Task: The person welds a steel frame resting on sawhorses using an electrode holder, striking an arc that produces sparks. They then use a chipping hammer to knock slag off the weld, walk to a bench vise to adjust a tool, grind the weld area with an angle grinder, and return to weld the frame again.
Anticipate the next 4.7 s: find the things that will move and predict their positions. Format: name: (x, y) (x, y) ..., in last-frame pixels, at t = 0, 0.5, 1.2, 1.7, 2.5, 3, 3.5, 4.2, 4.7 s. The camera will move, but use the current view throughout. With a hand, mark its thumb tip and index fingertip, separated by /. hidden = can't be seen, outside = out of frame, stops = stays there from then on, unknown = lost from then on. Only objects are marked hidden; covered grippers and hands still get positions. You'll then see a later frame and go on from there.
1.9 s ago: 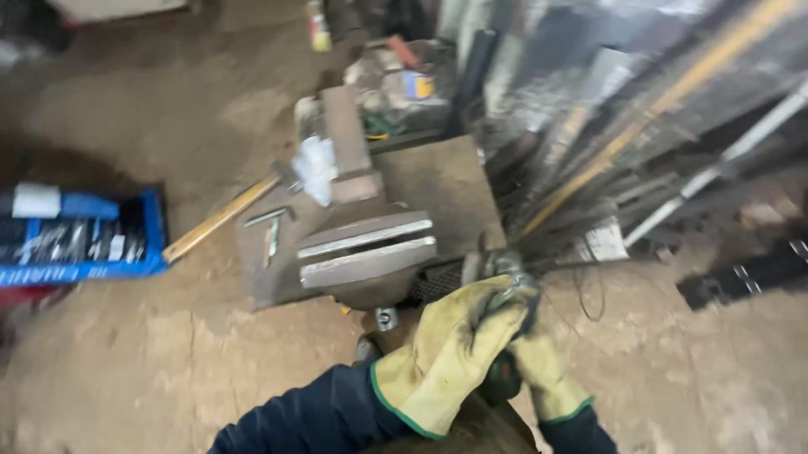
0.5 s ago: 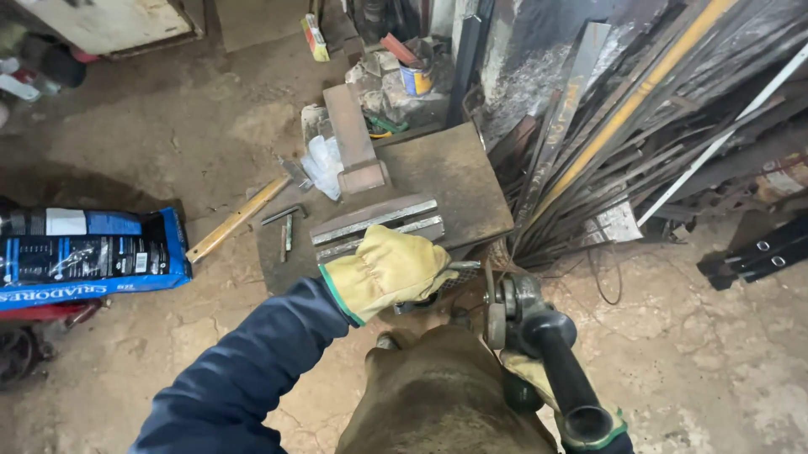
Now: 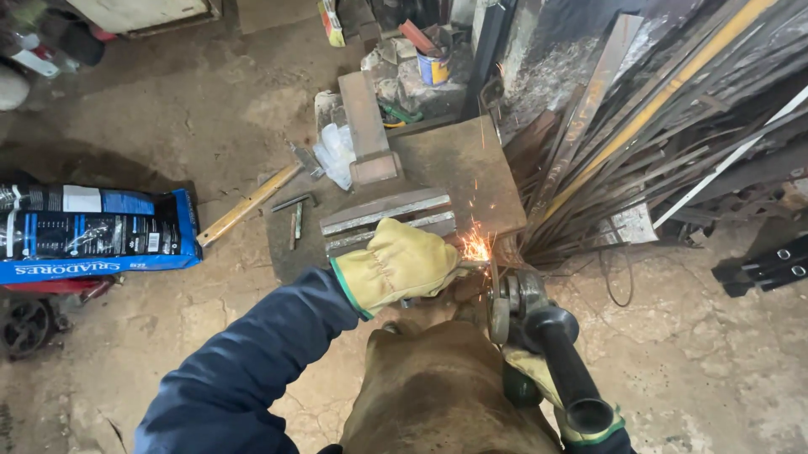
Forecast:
angle grinder: (534, 319) (533, 313) (538, 315) (534, 311) (541, 313) (537, 310) (541, 304) (548, 317) (533, 313)
left hand: (445, 272)/(431, 273) (444, 278)/(434, 280) (458, 266)/(436, 263) (448, 269)/(432, 264) (447, 261)/(442, 253) (446, 262)/(437, 259) (454, 259)/(439, 261) (473, 275)/(448, 260) (471, 276)/(449, 261)

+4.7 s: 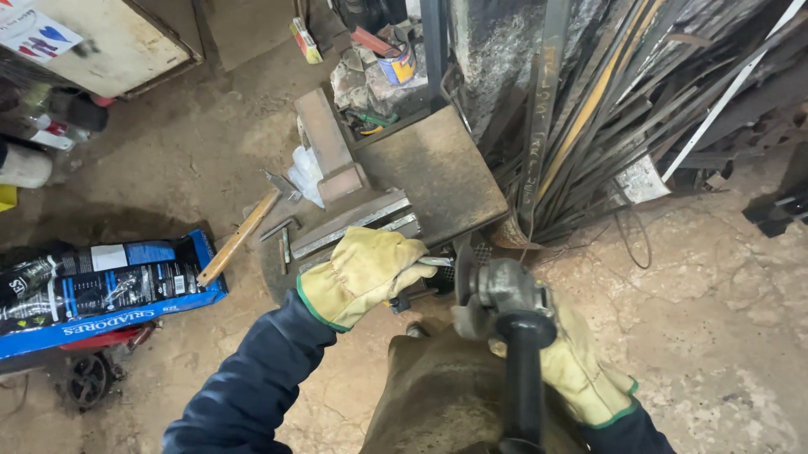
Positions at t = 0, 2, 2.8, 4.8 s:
angle grinder: (508, 300) (365, 175) (365, 175) hidden
short metal rod: (434, 261) hidden (227, 450) outside
right hand: (493, 348)/(506, 300) (417, 160)/(443, 159) (359, 390)/(356, 415) unknown

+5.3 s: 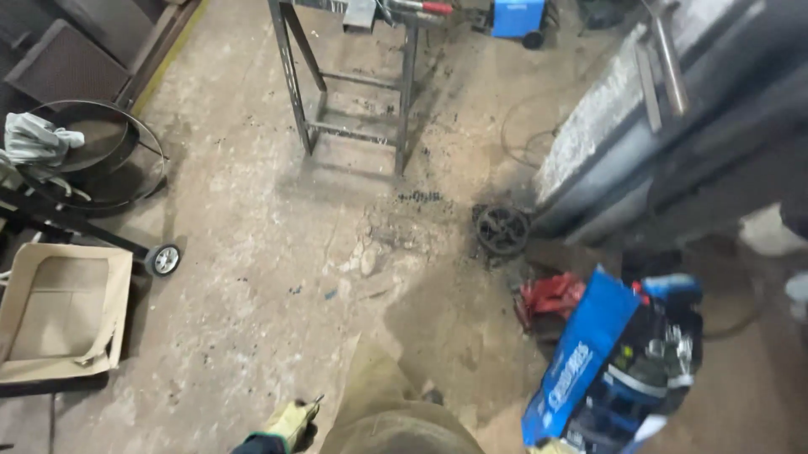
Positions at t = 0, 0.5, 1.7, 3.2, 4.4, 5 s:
short metal rod: (317, 400) hidden outside outside outside outside
left hand: (317, 404)/(316, 414) (363, 265)/(363, 269) outside outside outside outside

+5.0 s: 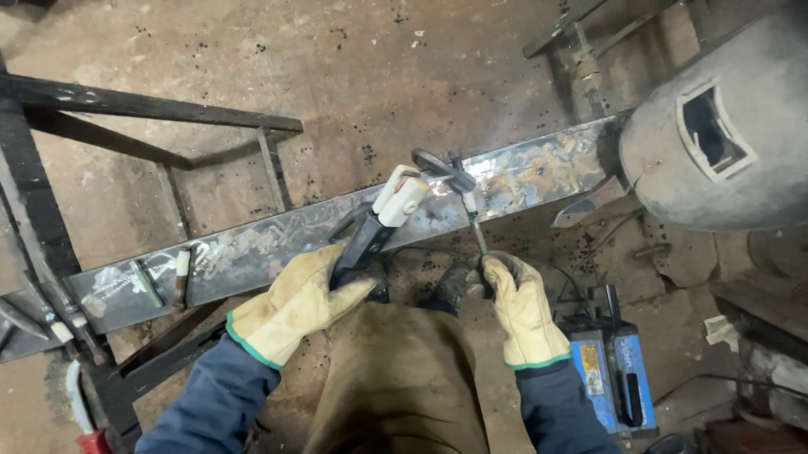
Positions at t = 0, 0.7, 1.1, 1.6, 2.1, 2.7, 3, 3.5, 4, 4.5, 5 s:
black and white electrode holder: (374, 230) (376, 234) (377, 234) (379, 235) (382, 254) (412, 284) (416, 279) (418, 272) (418, 269) (416, 277) (416, 271)
left hand: (367, 288)/(361, 255) (366, 292)/(363, 251) (367, 291)/(360, 241) (368, 293)/(366, 249) (367, 291)/(367, 266) (369, 305)/(369, 286) (378, 298)/(364, 286) (381, 293)/(371, 281) stops
right hand: (495, 264)/(488, 262) (499, 268)/(480, 273) (501, 261)/(481, 268) (504, 266)/(482, 269) (507, 262)/(483, 276) (498, 270)/(482, 278) (503, 270)/(477, 279) (497, 267)/(480, 279) (499, 260)/(477, 273) stops

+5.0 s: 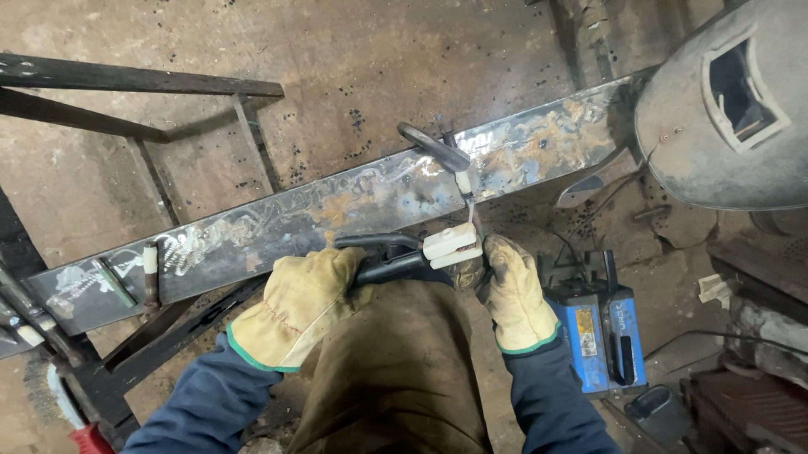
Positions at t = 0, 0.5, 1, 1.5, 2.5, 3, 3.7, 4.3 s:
black and white electrode holder: (407, 261) (407, 259) (392, 276) (365, 255) (359, 259) (387, 275) (406, 262) hidden
left hand: (370, 288)/(356, 270) (369, 283)/(355, 266) (362, 301)/(348, 282) (348, 292)/(332, 273) (345, 291)/(328, 270) (360, 295)/(345, 272) (363, 281)/(350, 268) (378, 283)/(354, 264)

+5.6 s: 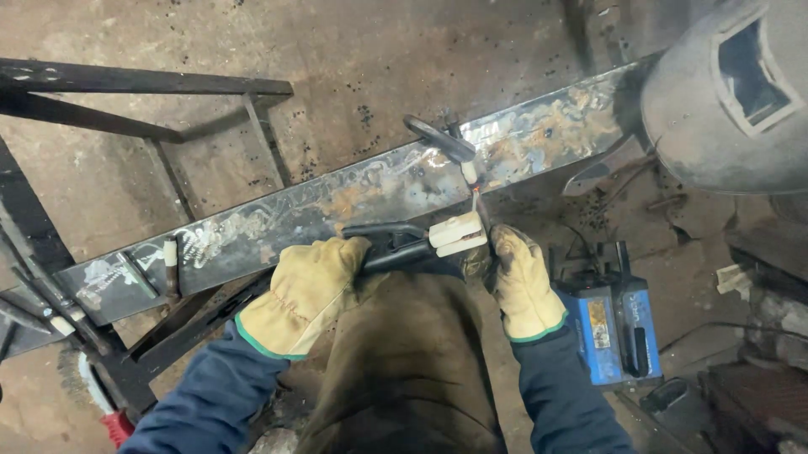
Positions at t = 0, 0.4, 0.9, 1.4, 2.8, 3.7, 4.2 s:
black and white electrode holder: (410, 251) (401, 249) (388, 246) (375, 243) (270, 161) (268, 107) (268, 107)
left hand: (381, 274)/(358, 260) (381, 266)/(360, 254) (377, 265)/(363, 246) (363, 270)/(355, 242) (286, 208)/(246, 206) (358, 180)/(308, 155) (428, 120)/(417, 62)
right hand: (503, 244)/(489, 253) (501, 241)/(488, 244) (496, 233)/(482, 241) (498, 236)/(480, 246) (535, 237)/(499, 238) (463, 212)/(475, 202) (437, 186)/(439, 183)

